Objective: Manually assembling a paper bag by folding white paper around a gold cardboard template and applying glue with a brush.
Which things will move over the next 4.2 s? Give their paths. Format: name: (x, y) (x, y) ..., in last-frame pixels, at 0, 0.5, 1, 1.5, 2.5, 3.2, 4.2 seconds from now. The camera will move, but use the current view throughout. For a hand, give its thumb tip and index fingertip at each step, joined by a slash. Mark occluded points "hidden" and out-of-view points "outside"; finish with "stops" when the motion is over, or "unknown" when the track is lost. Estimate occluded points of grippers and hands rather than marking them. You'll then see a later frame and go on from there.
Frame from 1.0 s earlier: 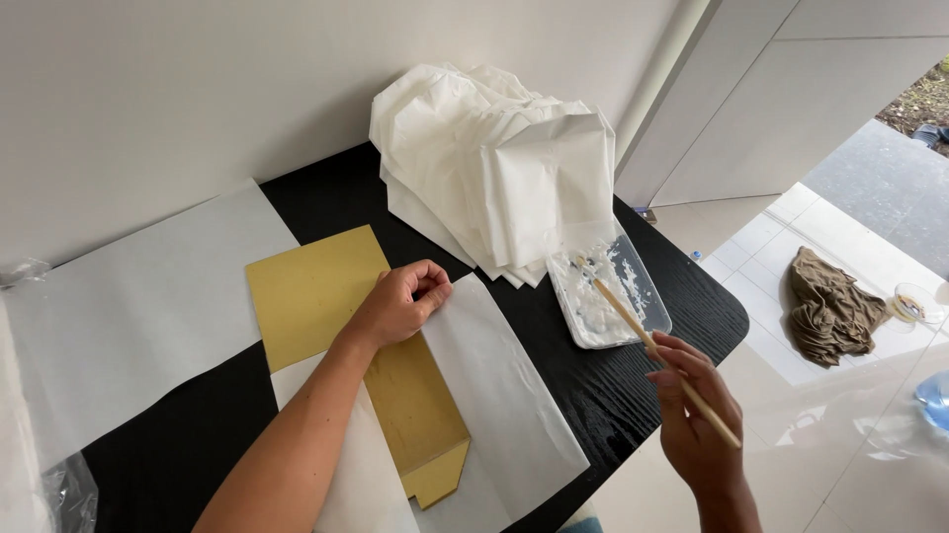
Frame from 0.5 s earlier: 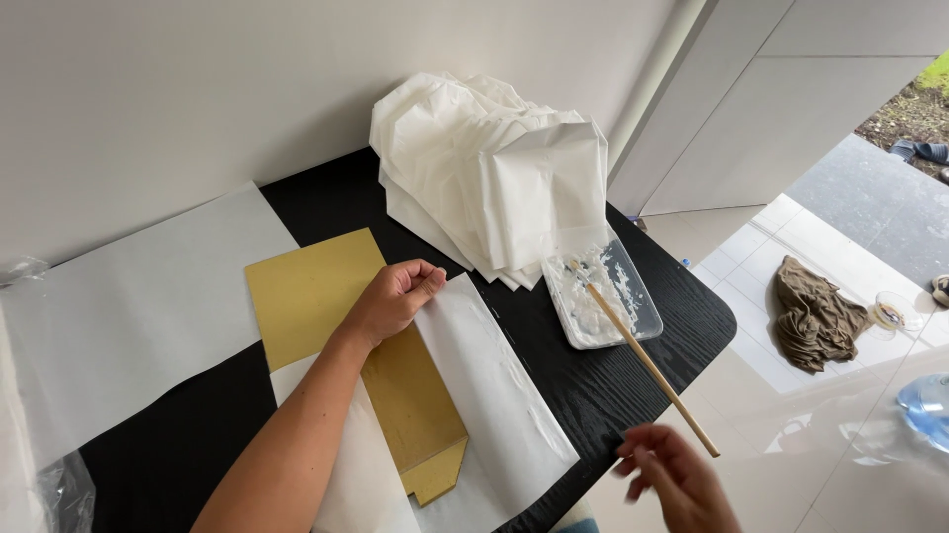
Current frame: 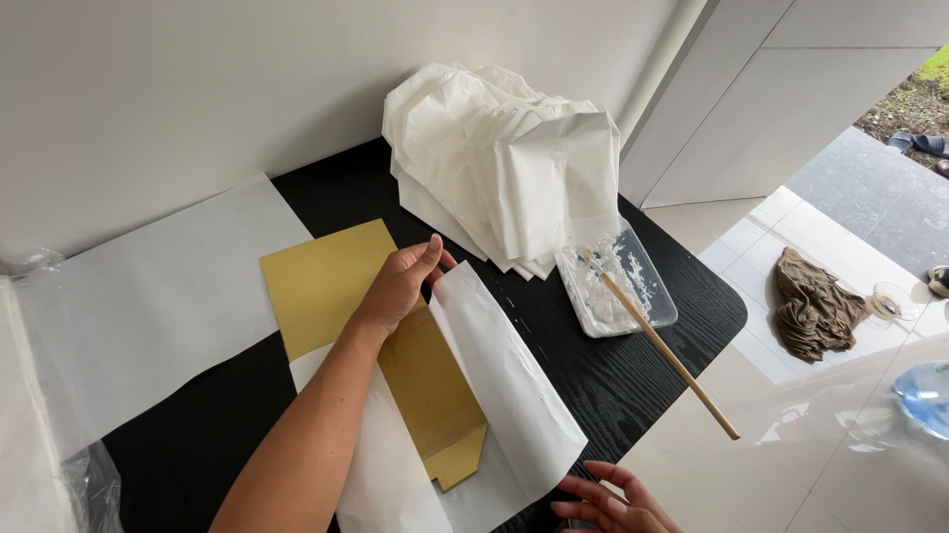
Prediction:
white paper sheet for the bag: (472, 400) (471, 400) (459, 428) (457, 414) (423, 434) (418, 458) (416, 443)
gold cardboard template: (356, 306) (356, 306) (356, 306) (356, 306) (356, 306) (365, 324) (359, 301)
left hand: (440, 237)/(453, 275) (430, 217)/(452, 237) (359, 378)/(324, 391) (375, 448)/(331, 386) (419, 473)/(344, 369) (367, 397)/(346, 363) (434, 367)/(393, 317)
right hand: (610, 490)/(592, 467) (623, 475)/(583, 447) (629, 401)/(548, 401) (566, 329)/(536, 331) (414, 366)/(405, 330) outside/(324, 498) unknown

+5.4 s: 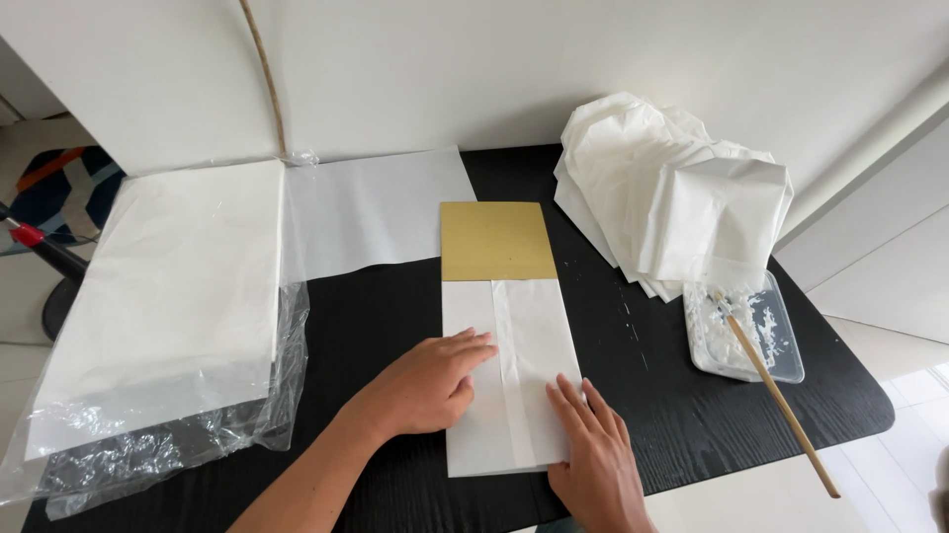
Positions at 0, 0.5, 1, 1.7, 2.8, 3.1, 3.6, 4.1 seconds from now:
white paper sheet for the bag: (512, 375) (500, 355) (486, 342) (490, 338) (484, 335) stops
gold cardboard template: (498, 255) (487, 241) (477, 233) (482, 232) (487, 230) stops
left hand: (465, 383)/(496, 352) (457, 403)/(487, 363) (470, 362)/(477, 348) (478, 332)/(468, 313) (485, 302)/(482, 313) (477, 296)/(472, 290) (465, 366)/(468, 321) (485, 362)/(484, 308)
right hand: (573, 461)/(551, 387) (562, 415)/(538, 365) (508, 357)/(511, 335) (516, 340)/(518, 336) (508, 317)/(511, 329) (503, 315)/(511, 315) stops

